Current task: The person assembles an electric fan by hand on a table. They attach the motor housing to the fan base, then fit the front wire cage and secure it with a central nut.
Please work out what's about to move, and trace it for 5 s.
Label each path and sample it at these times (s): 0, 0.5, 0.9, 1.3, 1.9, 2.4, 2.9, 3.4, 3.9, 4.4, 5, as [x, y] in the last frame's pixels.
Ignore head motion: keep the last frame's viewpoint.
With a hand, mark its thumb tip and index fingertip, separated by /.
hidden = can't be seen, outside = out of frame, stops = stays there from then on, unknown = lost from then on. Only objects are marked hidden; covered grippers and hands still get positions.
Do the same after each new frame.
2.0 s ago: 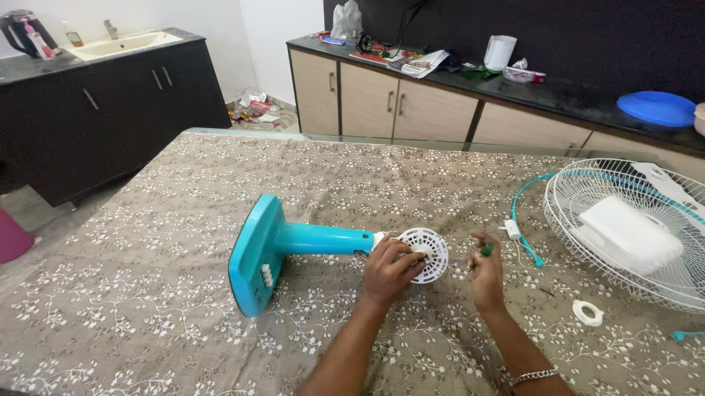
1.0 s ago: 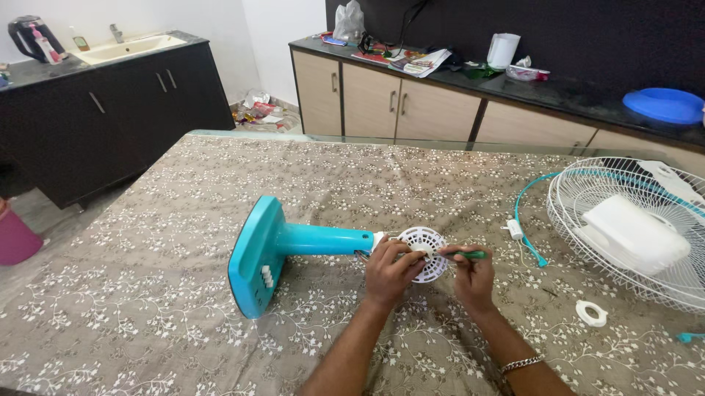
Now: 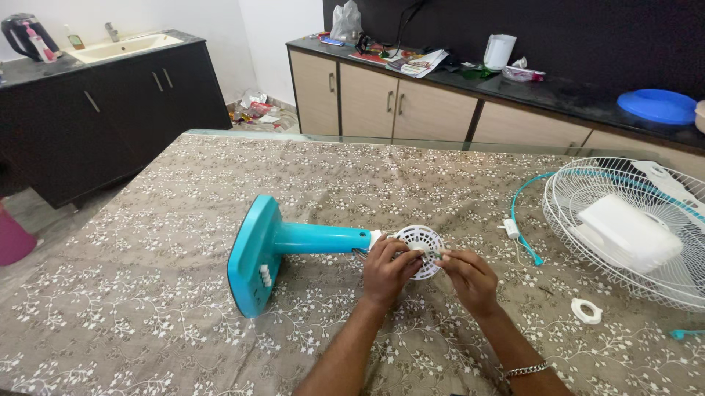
green-handled screwdriver: [439, 255] [445, 257] [444, 259] [446, 259] [444, 257] [447, 263] [446, 259] [442, 256] [446, 258] [440, 262] [495, 260]
right hand: [442, 267]/[444, 259] [443, 268]/[449, 258] [441, 267]/[445, 260] [446, 267]/[451, 257] [440, 266]/[444, 256] [443, 272]/[448, 256] [448, 267]/[449, 251] [442, 269]/[441, 260] [442, 270]/[439, 261] [436, 271]/[439, 254] [476, 267]/[485, 273]

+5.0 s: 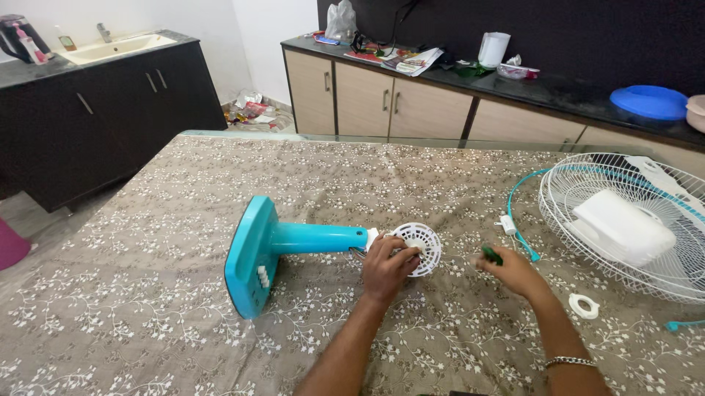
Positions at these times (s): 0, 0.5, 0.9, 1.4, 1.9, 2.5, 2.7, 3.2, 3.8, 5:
green-handled screwdriver: [492, 256] [501, 279] [482, 266] [451, 256] [461, 254] [457, 261] [454, 262] [453, 262] [453, 264] [438, 284]
left hand: [422, 259]/[417, 251] [420, 258]/[416, 250] [421, 257]/[415, 249] [424, 262]/[413, 244] [401, 270]/[392, 225] [399, 269]/[391, 221] [402, 270]/[392, 222] [398, 270]/[396, 221] [398, 270]/[395, 220] [422, 273]/[393, 224]
right hand: [474, 264]/[483, 270] [490, 292]/[498, 289] [473, 270]/[474, 276] [442, 251]/[435, 260] [450, 251]/[447, 252] [444, 251]/[442, 243] [440, 255]/[434, 252] [440, 255]/[435, 251] [440, 255]/[434, 252] [422, 275]/[425, 267]

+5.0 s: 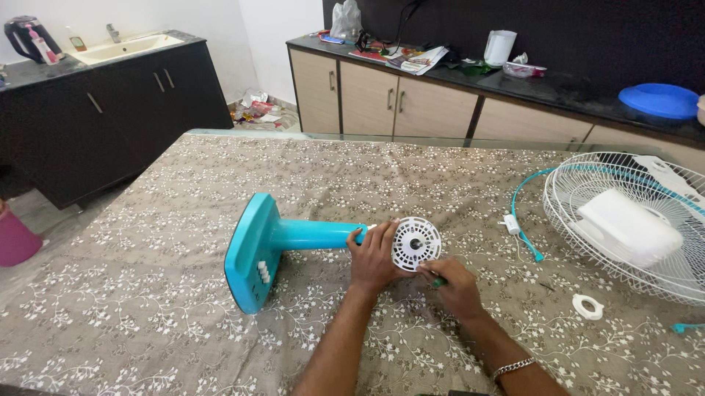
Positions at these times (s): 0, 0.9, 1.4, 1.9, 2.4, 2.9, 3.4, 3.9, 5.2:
green-handled screwdriver: [438, 283] [431, 279] [435, 281] [435, 281] [433, 279] [473, 253] [453, 260] [442, 268] [450, 257]
right hand: [423, 273]/[426, 266] [420, 271]/[418, 259] [418, 271]/[421, 262] [417, 273]/[419, 261] [418, 268]/[421, 258] [478, 251]/[468, 254] [452, 263]/[451, 254] [433, 272]/[432, 265] [441, 259]/[444, 254]

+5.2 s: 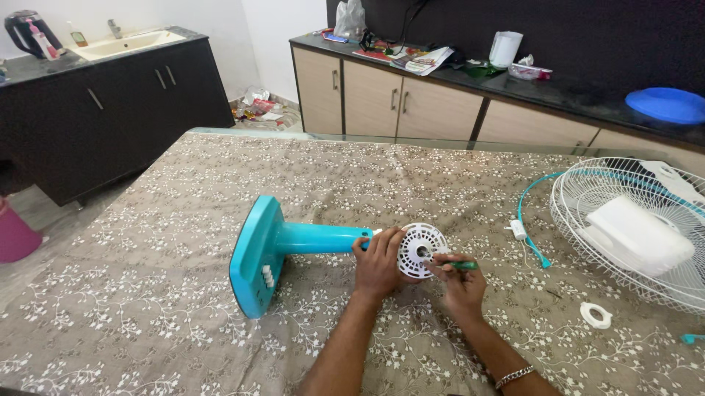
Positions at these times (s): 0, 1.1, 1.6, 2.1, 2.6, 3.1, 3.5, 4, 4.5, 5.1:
green-handled screwdriver: [455, 264] [454, 264] [442, 270] [430, 264] [435, 271] [431, 268] [434, 270] [429, 270] [426, 271] [433, 271]
right hand: [446, 266]/[449, 261] [448, 265]/[449, 260] [430, 274]/[434, 265] [423, 285]/[421, 267] [428, 279]/[429, 273] [428, 284]/[427, 275] [435, 278]/[436, 270] [426, 284]/[427, 276] [419, 280]/[426, 272] [434, 283]/[439, 273]

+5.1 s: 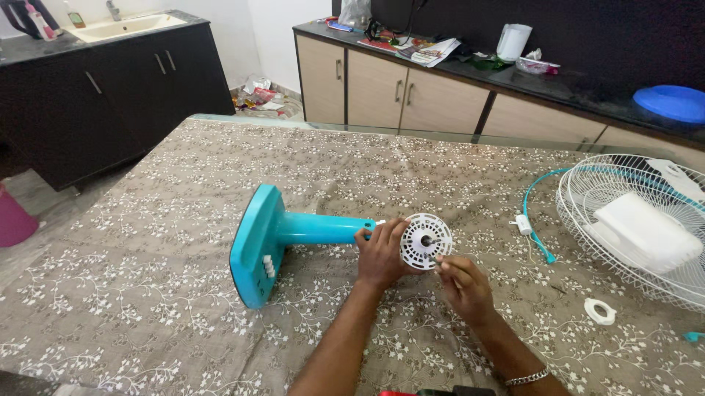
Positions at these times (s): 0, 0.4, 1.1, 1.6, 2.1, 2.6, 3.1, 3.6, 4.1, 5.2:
green-handled screwdriver: [439, 262] [448, 257] [456, 257] [459, 254] [463, 257] [505, 238] [503, 265] [477, 260] [510, 279] [510, 279]
left hand: [428, 269]/[404, 221] [431, 270]/[408, 206] [425, 266]/[414, 202] [426, 269]/[413, 204] [427, 267]/[414, 204] [432, 269]/[411, 207] [428, 272]/[416, 217] [422, 276]/[419, 227] stops
right hand: [439, 273]/[445, 264] [441, 257]/[454, 241] [431, 253]/[440, 240] [432, 251]/[442, 237] [430, 249]/[436, 237] [478, 236]/[498, 210] [485, 262]/[495, 247] [451, 269]/[462, 248] [448, 271]/[453, 251] [618, 245]/[678, 217]

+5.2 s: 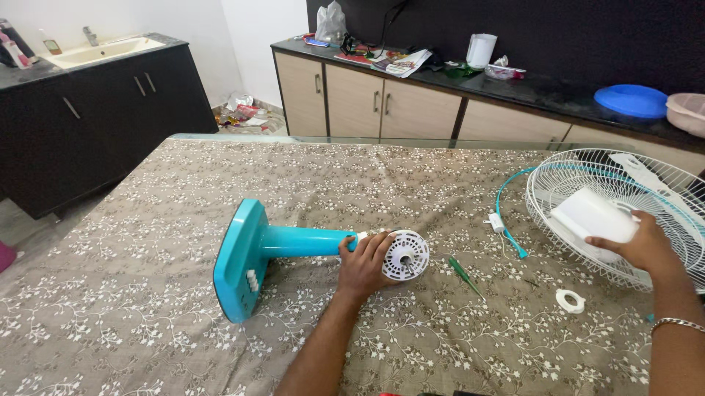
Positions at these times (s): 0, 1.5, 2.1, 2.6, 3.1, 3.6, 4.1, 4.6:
teal fan stand with motor: [300, 242] [302, 240] [303, 241] [303, 241] [301, 236] [289, 219] [293, 222] [296, 221]
white plastic motor housing: [594, 223] [457, 229] [455, 229] [458, 228] [461, 234] [458, 235] [431, 250] [451, 252]
left hand: [406, 280]/[390, 235] [400, 283]/[396, 233] [377, 253]/[360, 252] [340, 239]/[344, 243] [344, 229]/[347, 228] [317, 221]/[338, 215] [325, 230]/[346, 225] [326, 232]/[349, 229]
right hand: [582, 240]/[633, 211] [461, 244]/[487, 210] [463, 237]/[489, 216] [469, 231]/[493, 215] [477, 232]/[489, 216] [487, 233]/[492, 212] [444, 273]/[455, 219] [467, 284]/[478, 227]

